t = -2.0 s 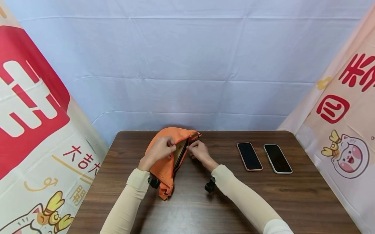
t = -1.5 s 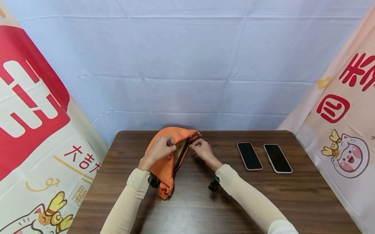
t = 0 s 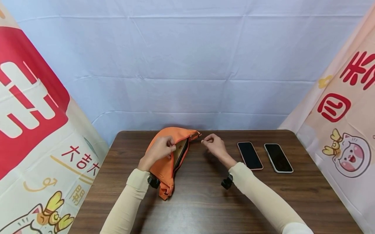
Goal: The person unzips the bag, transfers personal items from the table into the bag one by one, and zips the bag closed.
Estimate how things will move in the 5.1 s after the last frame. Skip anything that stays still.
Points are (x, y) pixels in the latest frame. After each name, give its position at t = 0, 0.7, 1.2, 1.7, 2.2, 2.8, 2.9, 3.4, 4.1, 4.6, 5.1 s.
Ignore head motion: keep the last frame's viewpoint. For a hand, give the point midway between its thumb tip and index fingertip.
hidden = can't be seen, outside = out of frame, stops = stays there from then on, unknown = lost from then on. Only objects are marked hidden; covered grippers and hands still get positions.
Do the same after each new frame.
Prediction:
right hand: (208, 141) (213, 141) (216, 140) (220, 138) (223, 137) (228, 137) (228, 136) (232, 136) (237, 137) (241, 138) (243, 139)

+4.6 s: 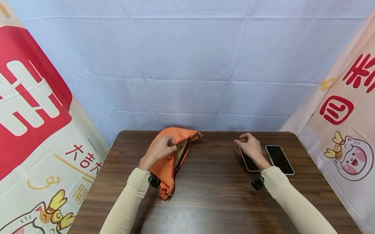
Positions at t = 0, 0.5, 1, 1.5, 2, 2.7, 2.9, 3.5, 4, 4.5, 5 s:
right hand: (242, 139) (244, 140) (246, 141) (249, 142) (251, 143) (255, 147) (255, 148) (253, 154) (253, 155) (254, 153) (256, 150)

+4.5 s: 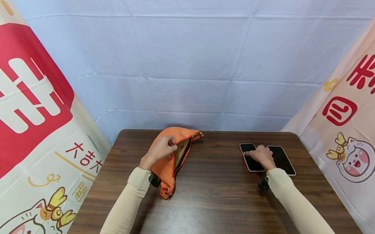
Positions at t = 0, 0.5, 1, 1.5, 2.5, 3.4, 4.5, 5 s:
smartphone in pink case: (252, 157) (252, 157) (252, 157) (251, 156) (250, 155) (249, 155) (247, 153) (245, 152)
right hand: (255, 153) (258, 151) (256, 153) (257, 151) (254, 150) (253, 149) (251, 148) (249, 146)

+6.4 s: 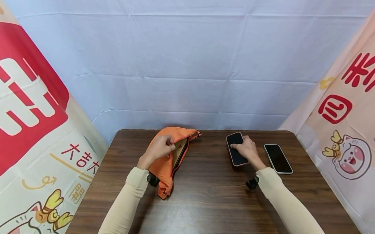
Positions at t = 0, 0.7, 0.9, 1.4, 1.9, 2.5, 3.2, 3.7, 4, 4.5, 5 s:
smartphone in pink case: (237, 149) (235, 148) (235, 148) (234, 148) (232, 148) (230, 148) (226, 147) (223, 147) (221, 147) (218, 146) (215, 147)
right hand: (241, 143) (239, 142) (239, 142) (237, 142) (235, 141) (233, 141) (229, 140) (226, 140) (225, 139) (221, 139) (218, 140)

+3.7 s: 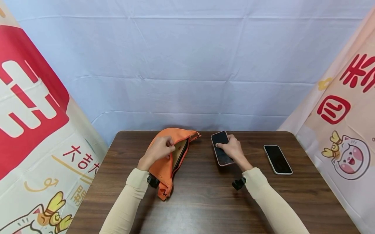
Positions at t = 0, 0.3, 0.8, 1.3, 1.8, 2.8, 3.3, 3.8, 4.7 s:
smartphone in pink case: (223, 148) (221, 148) (217, 147) (214, 148) (212, 148) (206, 149) (204, 149) (202, 150) (197, 152)
right hand: (226, 141) (224, 140) (220, 140) (218, 141) (215, 141) (209, 142) (207, 141) (204, 143) (199, 146)

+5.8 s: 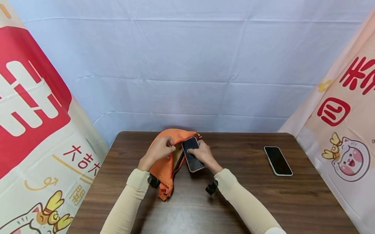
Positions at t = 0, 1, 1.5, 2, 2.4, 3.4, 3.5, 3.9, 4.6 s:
smartphone in pink case: (193, 154) (191, 155) (188, 155) (186, 155) (185, 155) (182, 155) (181, 155) (179, 155) (177, 154)
right hand: (196, 147) (193, 148) (192, 148) (190, 148) (189, 148) (187, 149) (187, 149) stops

